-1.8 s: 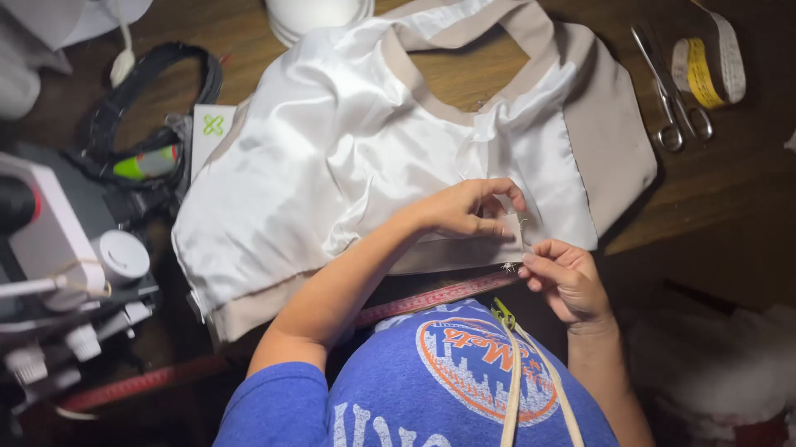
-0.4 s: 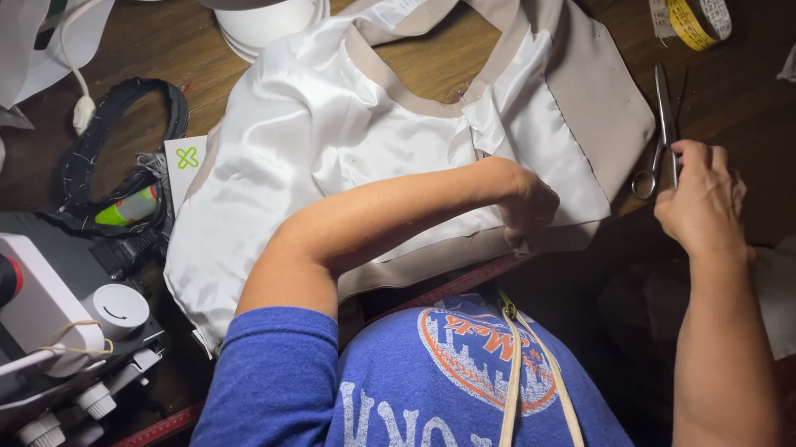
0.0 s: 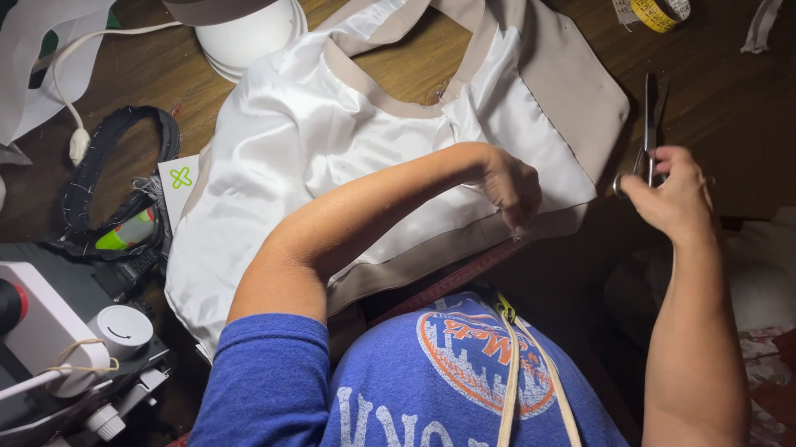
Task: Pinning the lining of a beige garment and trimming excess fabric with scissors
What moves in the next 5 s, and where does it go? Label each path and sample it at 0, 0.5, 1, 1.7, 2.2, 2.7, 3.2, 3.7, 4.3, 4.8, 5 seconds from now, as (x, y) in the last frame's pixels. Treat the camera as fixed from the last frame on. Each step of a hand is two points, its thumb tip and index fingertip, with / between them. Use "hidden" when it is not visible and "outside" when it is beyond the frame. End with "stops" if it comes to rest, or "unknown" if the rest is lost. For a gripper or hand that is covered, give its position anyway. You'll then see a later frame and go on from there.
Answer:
large metal scissors: (650, 143) (564, 291) (548, 275) (552, 273) (539, 255) (535, 256) (535, 250) (529, 243) stops
left hand: (515, 231)/(522, 230) (534, 224)/(535, 218) (519, 225)/(526, 219) (512, 218)/(537, 186) (510, 218)/(520, 176) (509, 214)/(516, 175) (510, 221)/(519, 182) stops
right hand: (626, 178)/(654, 157) (560, 345)/(577, 310) (540, 313)/(545, 291) (542, 311)/(546, 295) (536, 312)/(539, 293) (532, 315)/(542, 296) (532, 309)/(541, 283) (534, 302)/(540, 283) (534, 302)/(545, 285) (533, 305)/(543, 287) (534, 310)/(547, 294)

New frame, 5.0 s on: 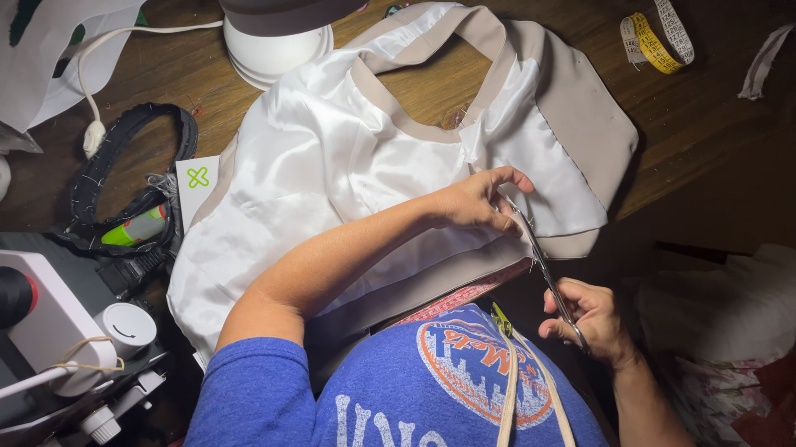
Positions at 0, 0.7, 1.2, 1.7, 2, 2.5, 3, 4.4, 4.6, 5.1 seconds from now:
large metal scissors: (542, 264) (538, 261) (532, 264) (531, 262) (530, 259) (529, 263) (528, 262) (651, 220) (684, 164) (659, 93)
small beige fabric scrap: hidden hidden hidden hidden hidden hidden hidden (561, 222) (603, 207) outside
left hand: (521, 240)/(533, 199) (517, 245)/(531, 210) (516, 251)/(523, 237) (521, 247)/(542, 223) (516, 245)/(539, 209) (520, 246)/(537, 219) (520, 249)/(537, 222) (554, 227)/(564, 205) (597, 213)/(598, 191) outside
right hand: (540, 329)/(551, 314) (534, 313)/(540, 296) (558, 323)/(525, 297) (557, 315)/(526, 298) (572, 313)/(523, 298) (539, 318)/(526, 304) (527, 320)/(516, 293) (604, 252)/(626, 243) (649, 194)/(675, 182) (669, 123)/(676, 87)

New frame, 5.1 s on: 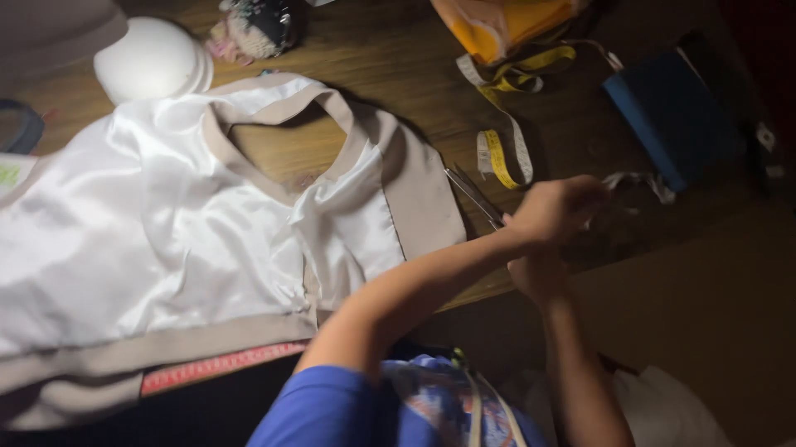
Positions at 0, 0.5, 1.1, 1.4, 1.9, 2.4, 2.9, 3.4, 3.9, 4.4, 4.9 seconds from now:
beige garment with white satin lining: (205, 242) (205, 242) (216, 219) (215, 225) (210, 219) (211, 216) (216, 221) (218, 220) stops
small beige fabric scrap: (612, 209) (582, 214) hidden hidden hidden hidden hidden hidden hidden hidden hidden
left hand: (593, 205)/(604, 195) (253, 273)/(248, 251) (260, 237)/(248, 210) (312, 275)/(299, 263) (304, 308)/(296, 294) (309, 285)/(296, 292) (300, 295)/(289, 303) (301, 300)/(287, 310) (301, 302)/(287, 310) (307, 302)/(309, 291) (315, 299)/(308, 295)
right hand: (503, 235)/(514, 205) (487, 227)/(479, 214) (349, 270)/(355, 209) (319, 278)/(304, 262) (334, 282)/(329, 273) (319, 305)/(308, 271) (326, 290)/(317, 292) (329, 298)/(321, 293) (322, 291)/(326, 293) (332, 292)/(334, 290) (332, 290)/(334, 286)

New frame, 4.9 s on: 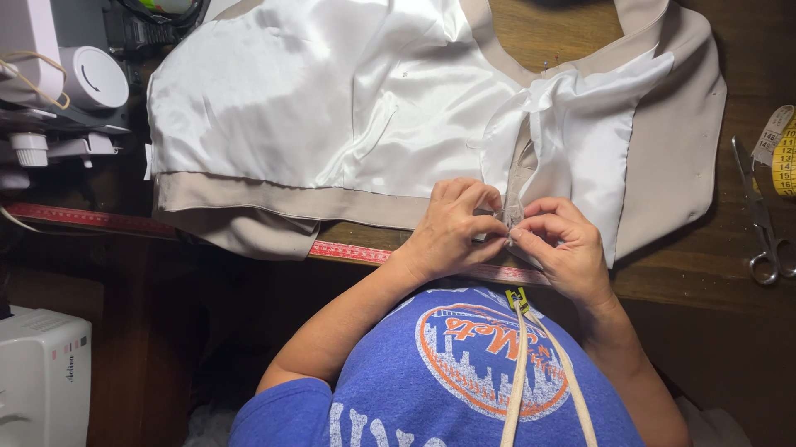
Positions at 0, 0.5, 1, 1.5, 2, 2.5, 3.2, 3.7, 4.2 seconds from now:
green thread snips: (516, 298) (516, 301) (511, 271) (495, 259) (488, 257) (491, 269) stops
left hand: (504, 240)/(498, 234) (500, 232)/(493, 231) (493, 228)/(492, 229) (496, 227)/(488, 226) (493, 225)/(486, 224) (491, 246)/(486, 232) stops
right hand: (514, 234)/(517, 231) (508, 299)/(511, 321) (510, 309)/(490, 281) (522, 251)/(496, 280) (515, 253)/(487, 279) (516, 263)/(490, 293) (511, 260)/(487, 287) (510, 257)/(492, 285) (511, 262)/(494, 290)

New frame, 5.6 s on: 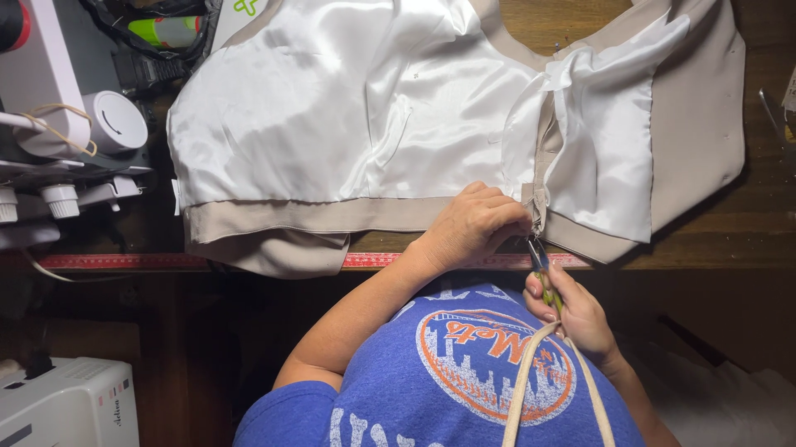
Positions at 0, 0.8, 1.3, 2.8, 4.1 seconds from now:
green thread snips: (542, 271) (537, 268) (535, 261) hidden (635, 330)
left hand: (526, 228)/(524, 226) (524, 233)/(519, 232) (528, 235)/(517, 236) (435, 284)/(437, 285) (538, 234)/(538, 231)
right hand: (552, 262)/(531, 295) (547, 255)/(522, 285) (545, 246)/(520, 273) (568, 322)/(585, 352) (560, 240)/(560, 230)

